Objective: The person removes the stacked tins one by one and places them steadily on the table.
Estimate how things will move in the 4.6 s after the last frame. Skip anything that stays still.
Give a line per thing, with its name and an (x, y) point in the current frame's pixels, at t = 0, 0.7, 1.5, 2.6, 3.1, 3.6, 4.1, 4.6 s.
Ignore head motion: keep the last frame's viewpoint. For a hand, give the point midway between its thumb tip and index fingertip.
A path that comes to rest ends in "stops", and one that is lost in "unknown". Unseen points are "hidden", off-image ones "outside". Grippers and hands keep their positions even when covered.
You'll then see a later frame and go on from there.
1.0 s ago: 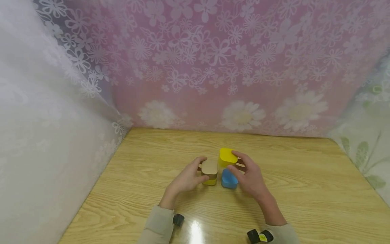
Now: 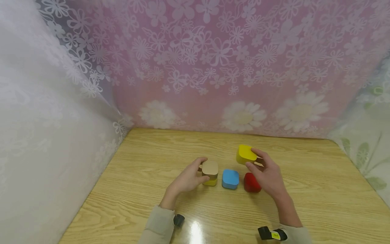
yellow square tin: (246, 154) (256, 157) (267, 162) (276, 176) (276, 180) (277, 182) (278, 183) (278, 185)
right hand: (253, 156) (262, 159) (272, 163) (281, 174) (280, 177) (281, 179) (283, 181) (283, 185)

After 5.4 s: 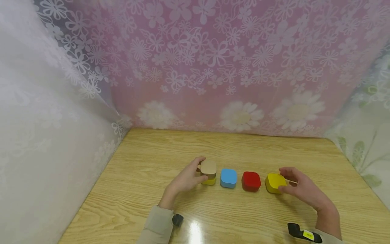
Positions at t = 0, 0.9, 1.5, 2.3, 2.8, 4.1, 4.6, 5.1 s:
tan square tin: (208, 169) (208, 169) (208, 169) (208, 169) (208, 169) (208, 169) (211, 167) (225, 160)
right hand: (281, 177) (273, 172) (261, 168) (232, 170) (219, 170) (212, 171) (215, 169) (230, 162)

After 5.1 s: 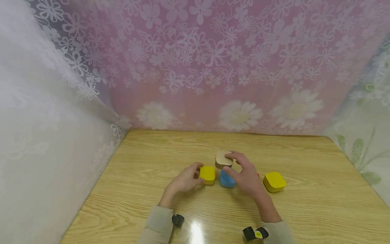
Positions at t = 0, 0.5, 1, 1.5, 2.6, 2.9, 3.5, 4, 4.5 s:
tan square tin: (224, 159) (235, 157) (243, 156) (252, 155) (275, 156) (283, 157) (294, 163) (300, 171) (300, 179)
right hand: (229, 162) (240, 157) (248, 157) (257, 156) (280, 157) (287, 158) (299, 162) (304, 170) (302, 177)

